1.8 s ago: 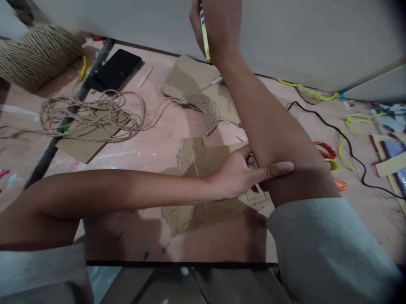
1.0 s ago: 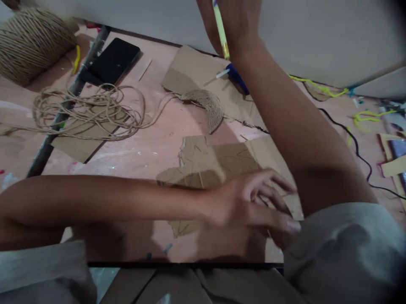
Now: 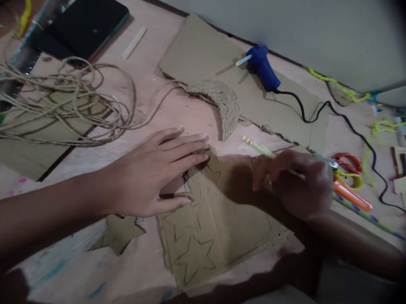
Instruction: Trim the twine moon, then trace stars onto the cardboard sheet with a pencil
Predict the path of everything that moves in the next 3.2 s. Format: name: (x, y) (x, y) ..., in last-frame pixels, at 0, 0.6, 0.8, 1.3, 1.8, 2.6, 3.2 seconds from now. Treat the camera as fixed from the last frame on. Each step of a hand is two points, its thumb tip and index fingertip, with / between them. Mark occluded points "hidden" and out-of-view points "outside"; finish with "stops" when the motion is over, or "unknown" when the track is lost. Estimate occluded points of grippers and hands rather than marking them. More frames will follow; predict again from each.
yellow-green pencil with purple dots: (320, 188) (282, 201) (279, 194) (279, 204) (280, 204) (288, 148) (288, 208)
left hand: (189, 197)/(209, 159) (187, 188)/(207, 160) (186, 188)/(206, 164) (186, 186)/(205, 163) (188, 190)/(206, 163) (184, 193)/(206, 169) (183, 190)/(204, 175)
right hand: (296, 159)/(263, 181) (250, 187)/(233, 196) (254, 186)/(236, 197) (250, 192)/(235, 200) (252, 186)/(236, 197) (274, 158)/(274, 143) (268, 194)/(243, 194)

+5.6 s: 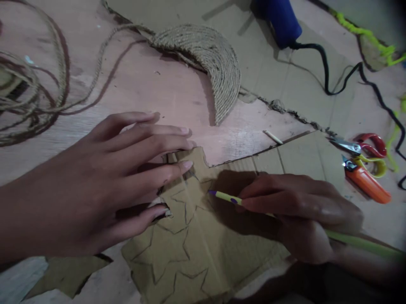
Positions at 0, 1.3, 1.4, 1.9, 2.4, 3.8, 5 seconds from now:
yellow-green pencil with purple dots: (298, 224) (302, 207) (301, 211) (301, 208) (305, 203) (311, 200) (313, 199)
right hand: (261, 203)/(239, 220) (250, 193)/(234, 212) (250, 193)/(233, 214) (251, 190)/(235, 216) (248, 187)/(238, 216) (248, 186)/(240, 213) (246, 183)/(233, 210)

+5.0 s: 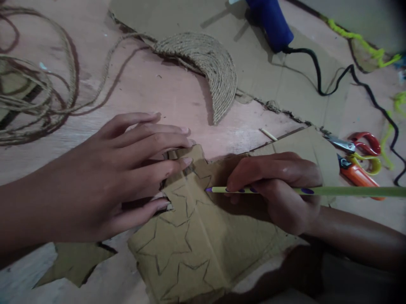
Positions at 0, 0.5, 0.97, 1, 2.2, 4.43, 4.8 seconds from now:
yellow-green pencil with purple dots: (303, 191) (303, 189) (325, 190) (331, 191) (335, 165) (371, 68) (301, 267)
cardboard sheet with star outlines: (228, 213) (228, 213) (232, 212) (232, 212) (241, 193) (240, 176) (243, 171)
left hand: (165, 193)/(190, 168) (163, 193)/(189, 171) (163, 193)/(195, 160) (162, 192)/(195, 160) (167, 168)/(184, 145) (176, 217)/(198, 145) (180, 222)/(200, 139)
right hand: (243, 178)/(231, 203) (248, 177)/(235, 197) (276, 156)/(252, 163) (283, 150)/(256, 157) (278, 123)/(258, 135) (283, 98)/(293, 83) (200, 259)/(221, 219)

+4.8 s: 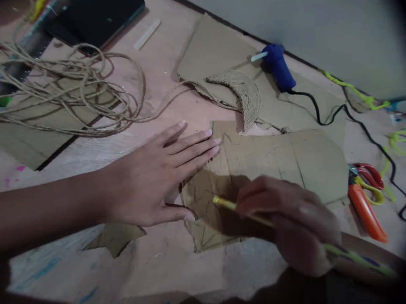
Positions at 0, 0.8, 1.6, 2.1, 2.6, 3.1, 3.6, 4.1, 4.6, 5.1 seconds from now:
yellow-green pencil with purple dots: (301, 236) (281, 240) (290, 245) (286, 162) (289, 157) (284, 162) (285, 165) (287, 165) (284, 169) (295, 209)
left hand: (198, 217)/(225, 149) (197, 218)/(225, 151) (197, 206)/(217, 150) (188, 205)/(221, 152) (194, 212)/(221, 153) (190, 214)/(225, 152) (191, 212)/(219, 141) (191, 210)/(218, 140) (193, 211)/(218, 142) (194, 212)/(215, 144)
right hand: (228, 231)/(241, 209) (223, 218)/(224, 235) (250, 219)/(231, 234) (226, 172)/(226, 192) (227, 171)/(233, 195) (227, 169)/(233, 192) (230, 169)/(235, 194) (231, 172)/(242, 196) (231, 169)/(236, 193) (256, 191)/(239, 201)

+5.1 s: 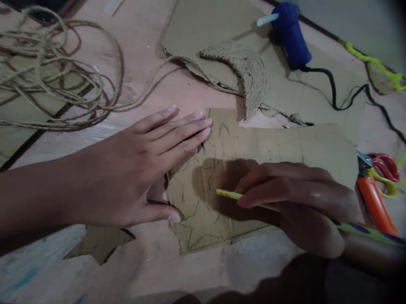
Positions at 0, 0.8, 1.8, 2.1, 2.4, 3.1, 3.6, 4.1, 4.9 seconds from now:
yellow-green pencil with purple dots: (308, 217) (303, 203) (313, 203) (341, 153) (333, 173) (314, 219) (305, 217) stops
left hand: (188, 214)/(211, 137) (190, 213)/(209, 137) (190, 211)/(213, 137) (189, 215)/(214, 138) (182, 225)/(218, 146) (190, 225)/(218, 152) (188, 222)/(223, 149) (193, 228)/(218, 152) (191, 229)/(220, 150)
right hand: (258, 193)/(238, 205) (249, 185)/(238, 206) (242, 197)/(237, 212) (255, 189)/(238, 184) unknown

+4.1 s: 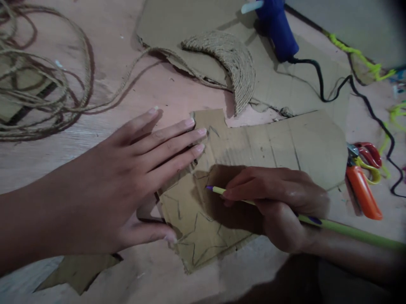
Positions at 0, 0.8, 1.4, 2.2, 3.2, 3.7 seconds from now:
yellow-green pencil with purple dots: (303, 219) (303, 218) (303, 186) (300, 184) (302, 184) hidden
left hand: (186, 236)/(210, 152) (184, 238)/(211, 150) (184, 232)/(207, 149) (184, 233)/(206, 151) (185, 233)/(209, 149) (187, 228)/(204, 148)
right hand: (246, 195)/(225, 211) (247, 195)/(228, 214) (235, 181)/(229, 206) (237, 180)/(234, 209) (237, 185)/(236, 213) unknown

